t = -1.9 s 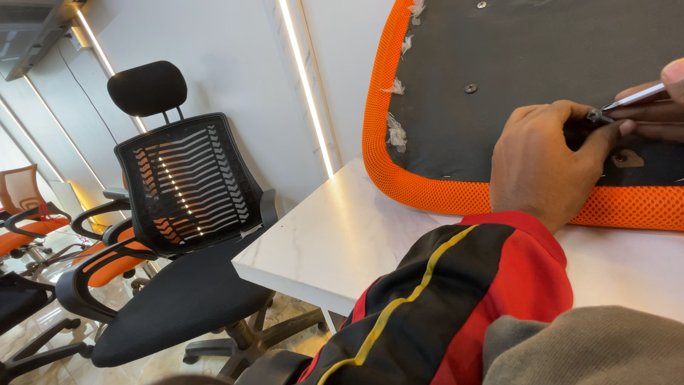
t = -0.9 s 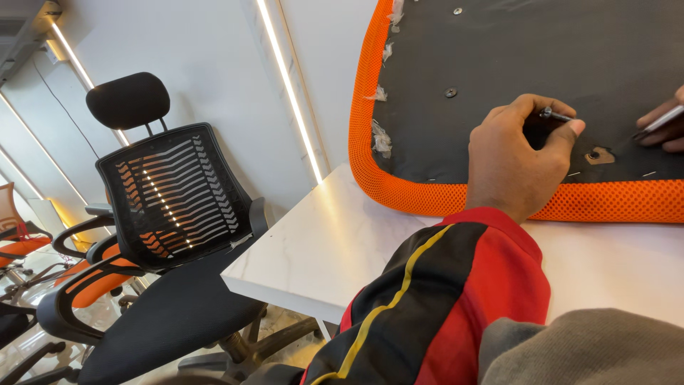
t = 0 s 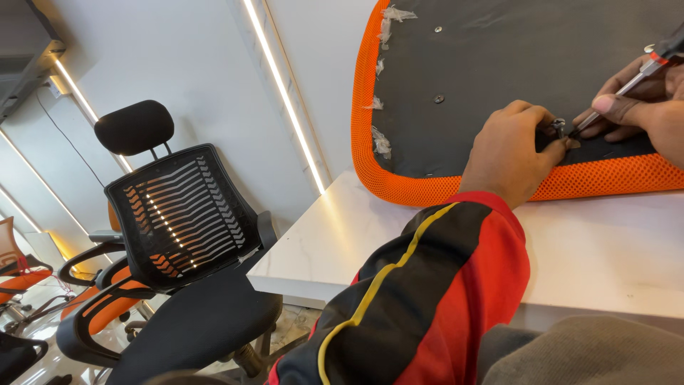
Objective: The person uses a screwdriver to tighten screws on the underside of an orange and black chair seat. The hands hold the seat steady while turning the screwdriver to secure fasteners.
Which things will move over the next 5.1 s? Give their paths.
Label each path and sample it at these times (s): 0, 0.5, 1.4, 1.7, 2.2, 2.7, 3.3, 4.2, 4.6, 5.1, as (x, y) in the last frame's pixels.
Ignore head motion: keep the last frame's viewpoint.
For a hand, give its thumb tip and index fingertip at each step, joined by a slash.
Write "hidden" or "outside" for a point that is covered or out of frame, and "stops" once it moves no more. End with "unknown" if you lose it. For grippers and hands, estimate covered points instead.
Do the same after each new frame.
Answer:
screwdriver with black and red handle: (648, 68) (660, 65) (661, 62) (661, 62) (652, 44) (596, 45) (607, 44) (579, 45) (572, 32) (579, 32)
small dark metal screw: (560, 128) (568, 127) (552, 127) (558, 126) (562, 132) (560, 133) (563, 130) (565, 130) (564, 113) (570, 115)
left hand: (570, 143)/(552, 131) (578, 145)/(559, 138) (573, 139)/(548, 130) (570, 142)/(550, 133) (572, 147)/(555, 138) (572, 148)/(555, 140) (573, 146)/(554, 139) (586, 135)/(564, 121) (586, 117)/(570, 113) (581, 116)/(572, 117)
right hand: (597, 102)/(594, 116) (608, 90)/(601, 106) (615, 82)/(610, 105) (612, 91)/(607, 109) (609, 79)/(608, 89) (575, 89)/(578, 100) (578, 78)/(575, 94) (556, 86)/(566, 83) (543, 74)/(549, 59) (560, 66)/(555, 68)

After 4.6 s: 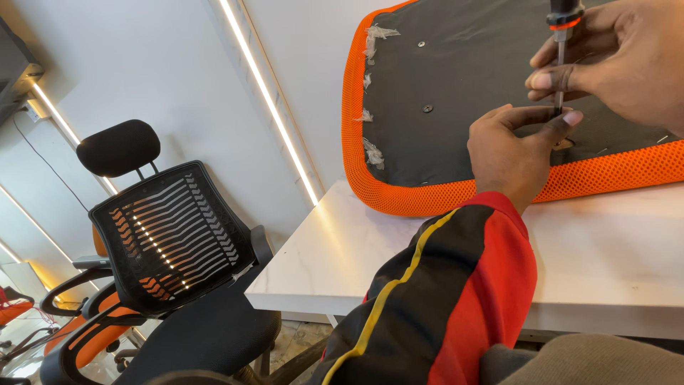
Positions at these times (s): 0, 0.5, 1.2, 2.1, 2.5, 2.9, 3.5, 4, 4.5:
screwdriver with black and red handle: (562, 36) (568, 36) (560, 41) (571, 34) (598, 34) (585, 47) (576, 55) (605, 30) (609, 31)
left hand: (580, 118)/(563, 115) (575, 118)/(566, 119) (580, 125)/(558, 128) (579, 121)/(557, 116) (575, 134)/(554, 122) (585, 130)/(565, 122) (579, 125)/(567, 119) (580, 129)/(563, 114) (584, 128)/(571, 120)
right hand: (535, 77)/(540, 63) (552, 70)/(546, 72) (552, 67)/(550, 63) (557, 68)/(557, 62) (582, 75)/(563, 66) (557, 94)/(580, 79) (567, 85)/(551, 81) (585, 57)/(574, 44) (579, 59)/(587, 56)

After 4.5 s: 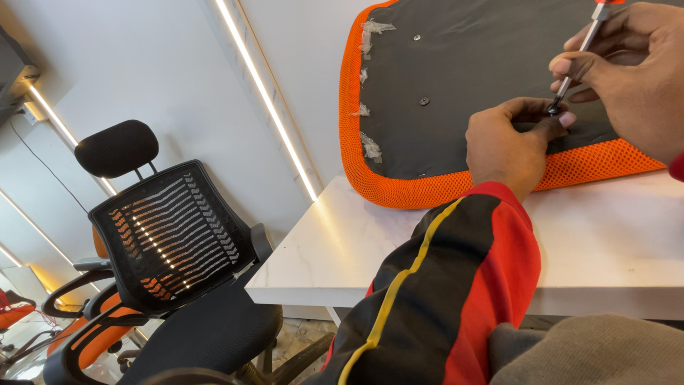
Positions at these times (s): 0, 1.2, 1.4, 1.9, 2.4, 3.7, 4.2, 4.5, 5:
screwdriver with black and red handle: (596, 24) (583, 33) (584, 32) (603, 21) (594, 25) (594, 28) (612, 18) (597, 21) (611, 35)
left hand: (575, 119)/(562, 113) (560, 120)/(561, 98) (559, 118)/(563, 98) (558, 121)/(555, 103) (548, 125)/(559, 104) (565, 121)/(562, 102) (553, 121)/(562, 103) (561, 125)/(549, 110) (555, 124)/(552, 111)
right hand: (568, 52)/(575, 49) (568, 62)/(558, 75) (566, 65)/(558, 72) (568, 63)/(568, 62) (563, 67)/(563, 70) (559, 73)/(565, 78) (577, 61)/(564, 67) (558, 71)/(564, 77) (558, 79)/(554, 74)

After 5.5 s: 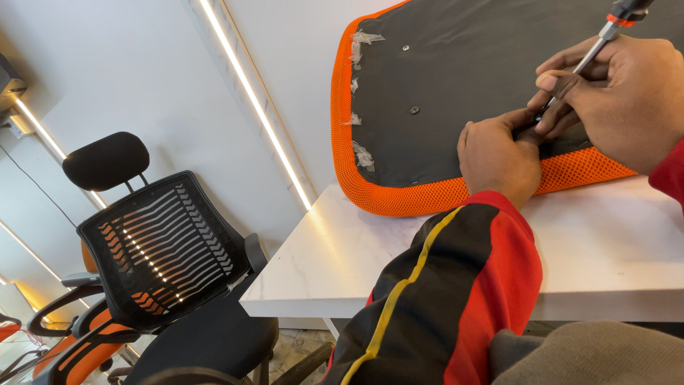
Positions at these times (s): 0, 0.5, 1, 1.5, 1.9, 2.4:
screwdriver with black and red handle: (608, 33) (602, 41) (602, 29) (603, 32) (596, 33) (573, 38)
left hand: (530, 128)/(540, 113) (534, 130)/(544, 115) (545, 124)/(535, 109) (537, 129)/(533, 100) (538, 125)/(541, 103) (552, 127)/(531, 100)
right hand: (555, 76)/(550, 75) (565, 78)/(553, 76) (558, 68)/(554, 79) (560, 70)/(555, 77) (556, 76)/(554, 78) (538, 88)/(548, 88)

